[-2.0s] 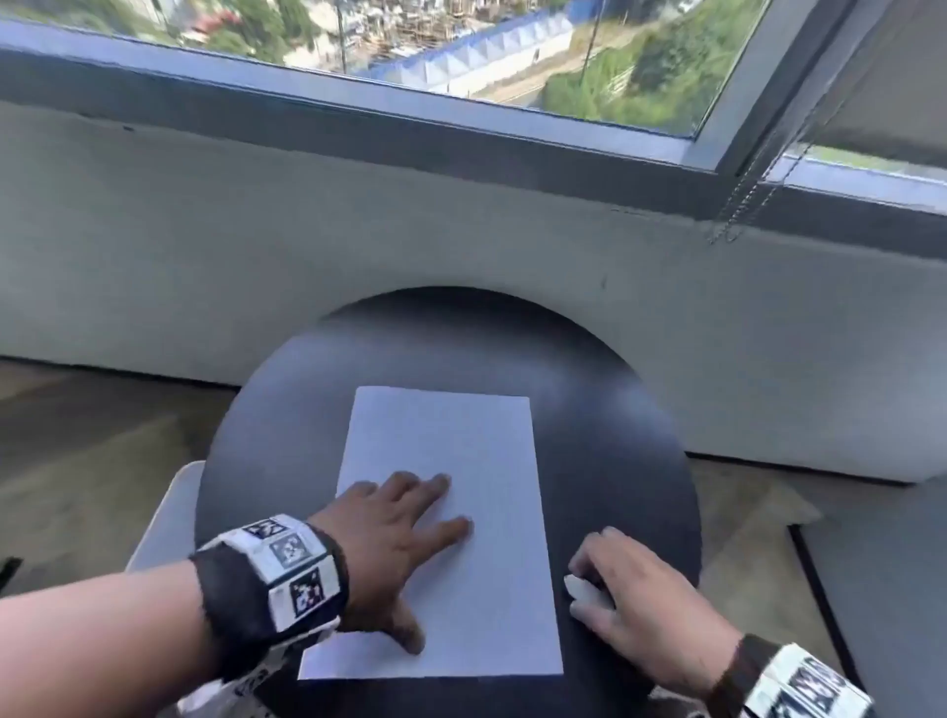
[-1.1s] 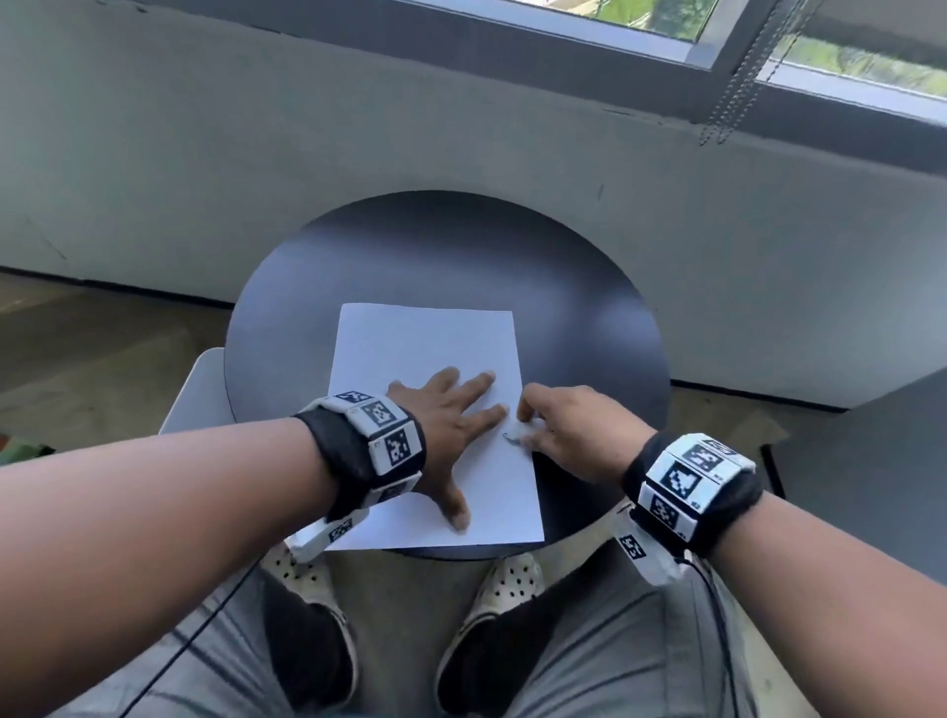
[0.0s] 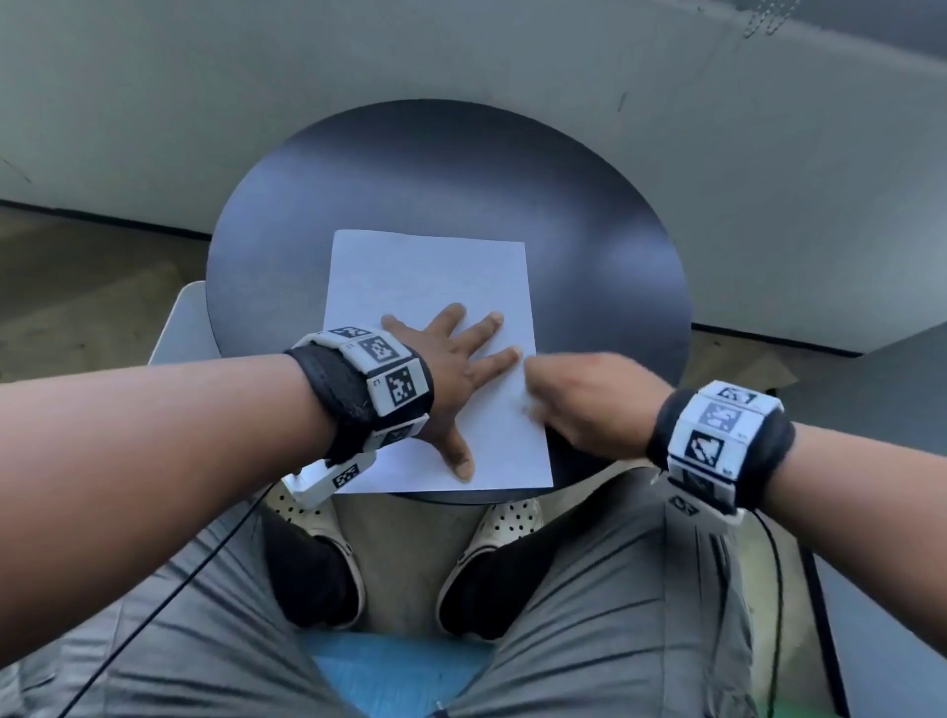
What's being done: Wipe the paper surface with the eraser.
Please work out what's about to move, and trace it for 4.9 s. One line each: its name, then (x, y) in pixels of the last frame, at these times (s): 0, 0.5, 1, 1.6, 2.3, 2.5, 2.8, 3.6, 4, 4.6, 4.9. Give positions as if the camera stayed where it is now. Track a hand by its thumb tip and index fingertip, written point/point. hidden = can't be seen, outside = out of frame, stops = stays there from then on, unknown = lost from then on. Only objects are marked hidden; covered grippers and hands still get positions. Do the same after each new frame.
white sheet of paper: (432, 360) (432, 365) (428, 374) (431, 362) (434, 369) (437, 367) (435, 364) (438, 360) (439, 367) (425, 387) (426, 382)
small white eraser: (530, 404) (534, 397) (515, 451) (491, 456) (541, 412) (469, 475) (466, 470) (497, 435) (503, 390) (488, 407) (477, 432)
left hand: (472, 477)/(515, 345) (470, 474)/(496, 342) (451, 485)/(483, 342) (462, 488)/(493, 342) (466, 484)/(487, 352) (460, 491)/(481, 350) (455, 487)/(480, 347) (448, 489)/(482, 348) (432, 495)/(481, 356) (456, 471)/(480, 328) (450, 472)/(482, 329)
right hand: (533, 404)/(539, 394) (540, 401)/(556, 393) (514, 450)/(537, 445) (491, 461)/(520, 455) (537, 413)/(568, 412) (470, 476)/(496, 464) (466, 459)/(485, 452) (489, 431)/(507, 420) (501, 388)/(517, 378) (494, 413)/(489, 399) (494, 438)/(489, 425)

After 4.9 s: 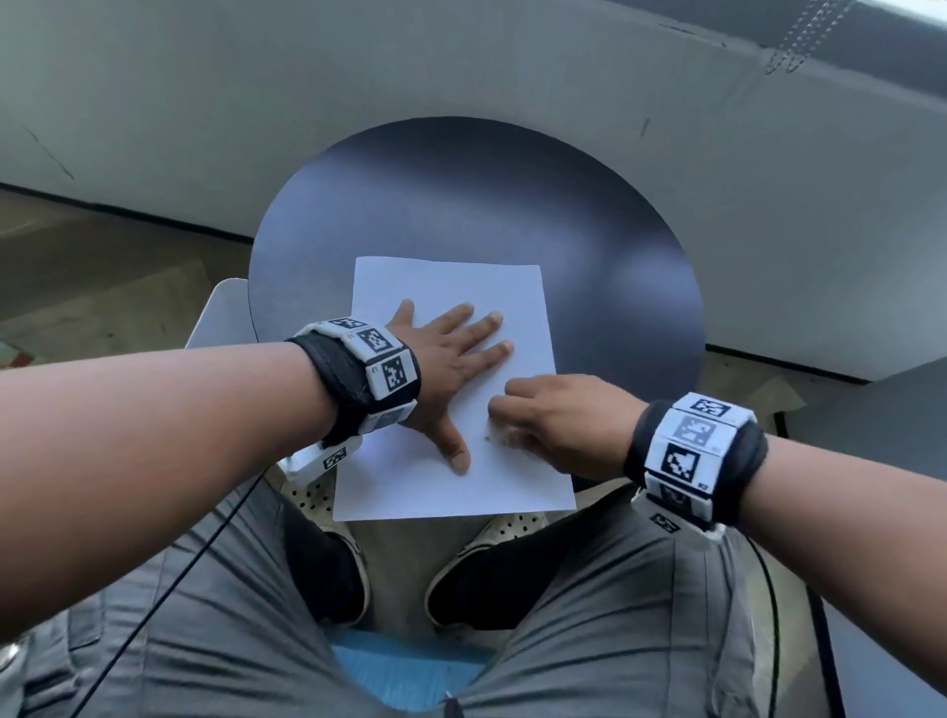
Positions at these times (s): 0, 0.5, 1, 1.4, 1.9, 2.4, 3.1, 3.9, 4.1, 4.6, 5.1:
white sheet of paper: (451, 383) (453, 384) (452, 384) (453, 383) (466, 380) (473, 377) (475, 376) (474, 378) (475, 375) (486, 367) (488, 366)
small white eraser: (499, 434) (537, 357) (492, 432) (480, 447) (536, 362) (530, 380) (510, 389) (476, 457) (518, 382) (535, 368) (506, 379)
left hand: (472, 470)/(507, 336) (473, 468)/(507, 336) (472, 470)/(506, 337) (474, 471)/(505, 337) (460, 469)/(482, 340) (459, 474)/(488, 337) (460, 477)/(487, 339) (462, 478)/(489, 339) (462, 476)/(489, 339) (448, 470)/(466, 340) (446, 478)/(468, 338)
right hand: (516, 440)/(511, 428) (537, 355)/(552, 350) (501, 432)/(497, 414) (493, 444)/(492, 437) (533, 372)/(551, 354) (520, 380)/(541, 377) (513, 389)/(529, 390) (500, 457)/(504, 452) (518, 379)/(540, 383) (532, 363)/(557, 370) (500, 374)/(528, 374)

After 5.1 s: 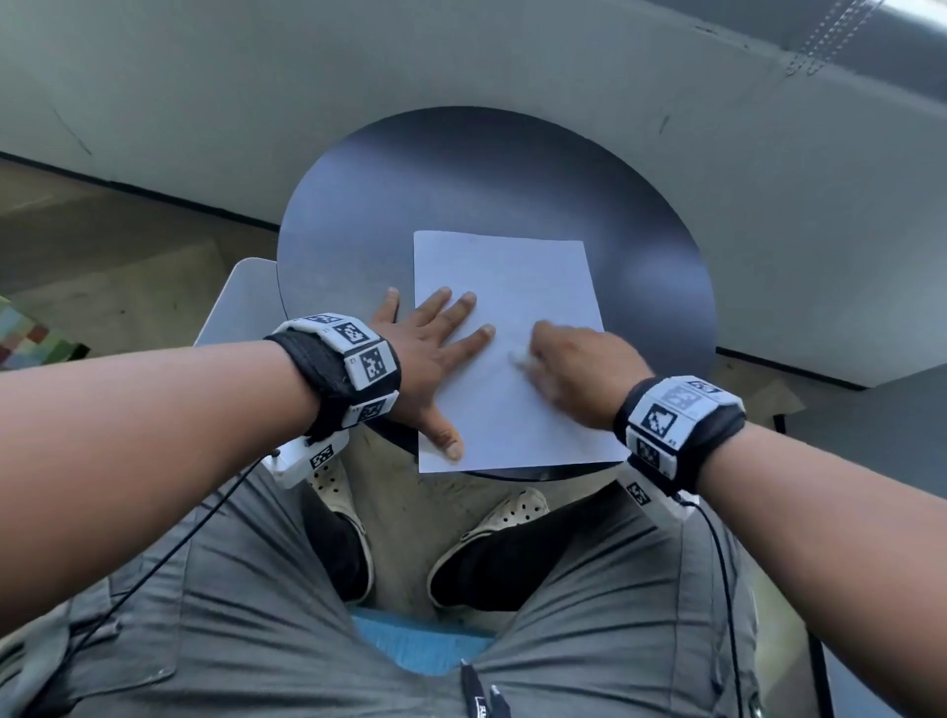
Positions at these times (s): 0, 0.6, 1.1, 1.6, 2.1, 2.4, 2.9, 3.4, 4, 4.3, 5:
white sheet of paper: (509, 348) (512, 349) (511, 349) (513, 350) (527, 352) (529, 354) (532, 360) (533, 361) (533, 361) (531, 363) (534, 385)
small white eraser: (525, 361) (462, 424) (524, 350) (478, 450) (540, 381) (476, 407) (498, 347) (451, 421) (512, 347) (517, 347) (508, 373)
left hand: (466, 453)/(489, 321) (470, 454)/(488, 321) (467, 454)/(487, 321) (466, 456)/(489, 323) (454, 441)/(460, 318) (455, 448)/(462, 322) (454, 450)/(466, 324) (456, 450)/(464, 324) (454, 451)/(467, 324) (455, 453)/(468, 325) (461, 429)/(463, 303)
right hand: (520, 356)/(546, 358) (471, 427)/(483, 419) (527, 348)/(549, 353) (488, 446)/(505, 442) (537, 375)/(565, 378) (482, 413)/(487, 402) (498, 344)/(516, 344) (481, 420)/(470, 413) (516, 346)/(533, 347) (522, 344)/(541, 346) (510, 368)/(528, 365)

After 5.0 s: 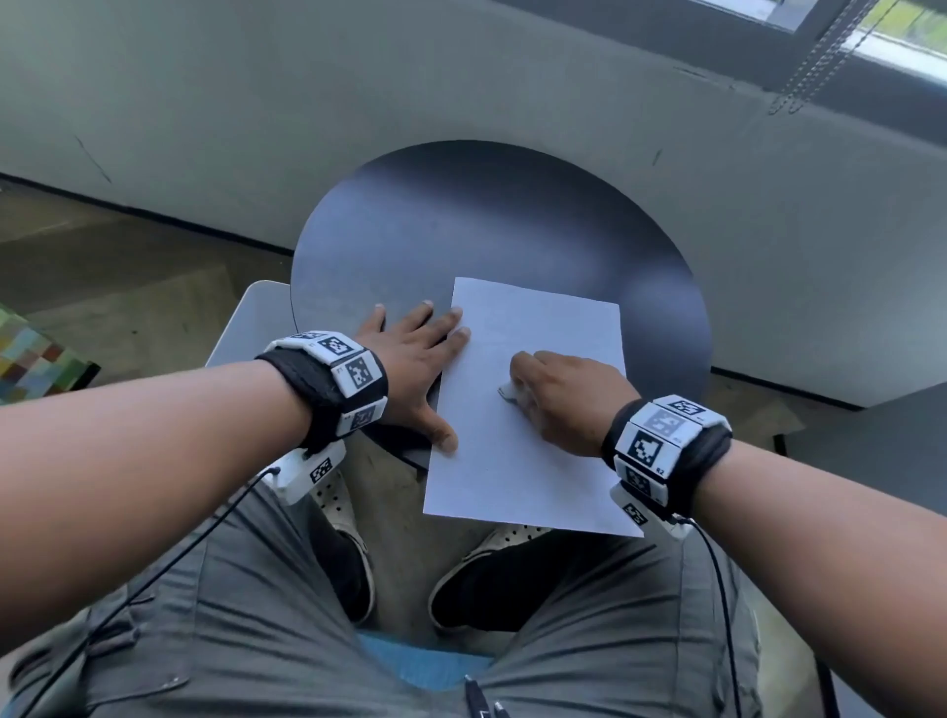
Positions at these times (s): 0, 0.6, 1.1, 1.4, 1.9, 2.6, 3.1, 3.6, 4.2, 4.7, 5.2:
small white eraser: (511, 391) (466, 397) (467, 425) (484, 397) (510, 353) (513, 374) (533, 372) (482, 432) (544, 353) (526, 373) (509, 441)
left hand: (465, 445)/(467, 324) (461, 456)/(469, 331) (466, 458)/(470, 330) (464, 459)/(471, 331) (465, 459)/(480, 335) (464, 462)/(489, 341) (461, 461)/(487, 340) (454, 459)/(487, 338) (485, 444)/(495, 345) (487, 459)/(519, 340) (490, 463)/(531, 344)
right hand: (512, 386)/(529, 384) (475, 394)/(468, 382) (479, 424)/(471, 413) (473, 429)/(461, 419) (512, 355)/(529, 354) (516, 374)/(524, 370) (534, 369)/(550, 370) (494, 431)/(487, 420) (543, 349)/(559, 351) (532, 378)/(534, 370) (527, 443)/(521, 430)

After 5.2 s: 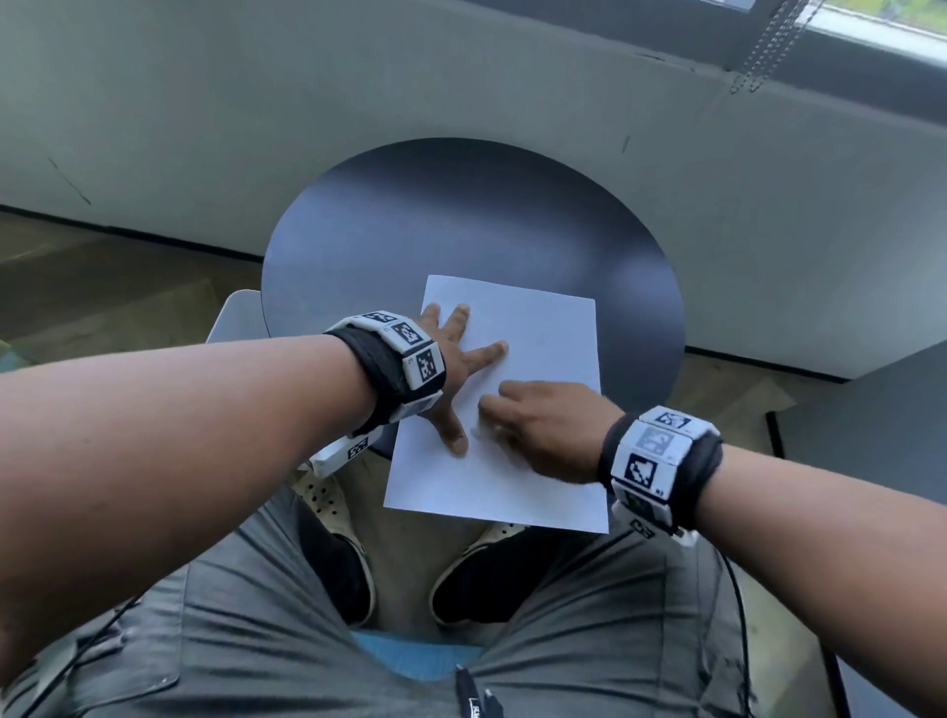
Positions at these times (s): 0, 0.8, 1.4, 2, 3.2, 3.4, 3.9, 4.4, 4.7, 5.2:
white sheet of paper: (505, 397) (506, 397) (504, 396) (500, 401) (493, 404) (492, 405) (484, 404) (472, 410) stops
small white eraser: (487, 431) (511, 397) (544, 370) (493, 435) (523, 422) (551, 393) (544, 415) (522, 447) (549, 384) (515, 420)
left hand: (469, 454)/(505, 335) (468, 455)/(504, 337) (496, 445)/(505, 339) (490, 457)/(515, 340) (495, 462)/(515, 351) (493, 464)/(514, 353) (504, 460)/(505, 359) (495, 469)/(527, 347) stops
right hand: (504, 432)/(498, 420) (526, 400)/(532, 392) (542, 364)/(566, 370) (510, 439)/(502, 428) (530, 429)/(536, 419) (553, 395)/(568, 393) (550, 416)/(556, 409) (532, 446)/(543, 444) (548, 377)/(567, 375) (518, 418)/(541, 414)

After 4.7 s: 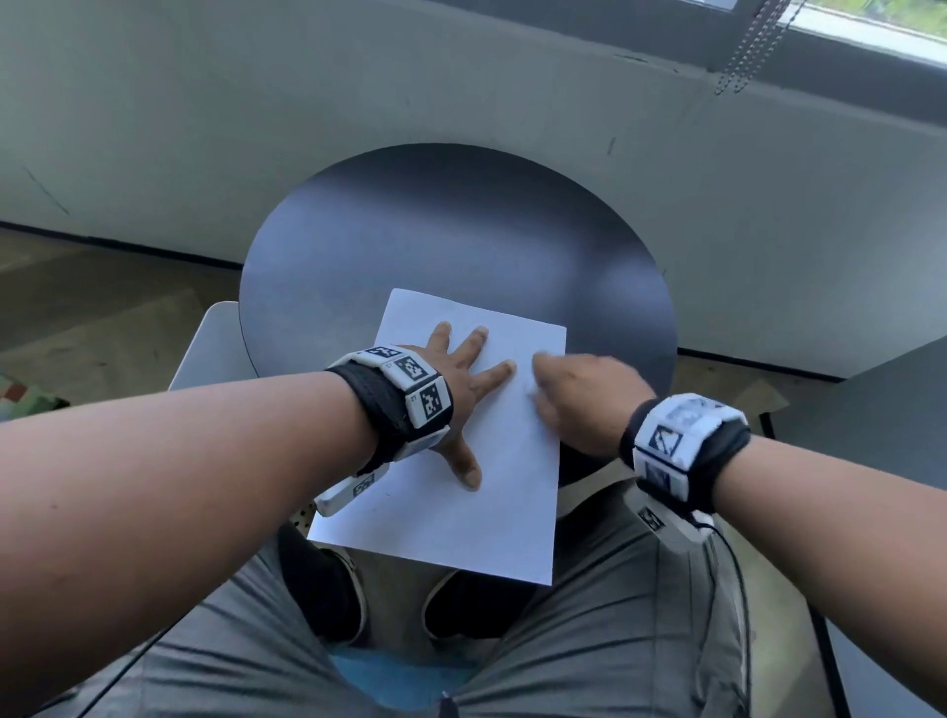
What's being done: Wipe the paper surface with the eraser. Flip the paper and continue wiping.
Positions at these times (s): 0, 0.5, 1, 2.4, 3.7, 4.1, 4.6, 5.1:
white sheet of paper: (459, 425) (459, 426) (458, 426) (457, 428) (457, 429) (470, 429) (467, 411) (464, 292)
small white eraser: (536, 395) (500, 435) (552, 377) (489, 416) (554, 359) (577, 365) (599, 364) (599, 364)
left hand: (480, 487)/(513, 357) (482, 488)/(510, 359) (482, 487)/(514, 358) (485, 490)/(497, 354) (486, 487)/(493, 356) (426, 379)/(421, 302) (385, 373)/(381, 347) (383, 253)/(380, 216)
right hand: (534, 388)/(554, 386) (503, 432)/(527, 427) (552, 371)/(574, 375) (505, 428)/(506, 413) (552, 354)/(570, 358) (569, 372)/(574, 366) (530, 392)/(536, 370) (560, 272)/(572, 273)

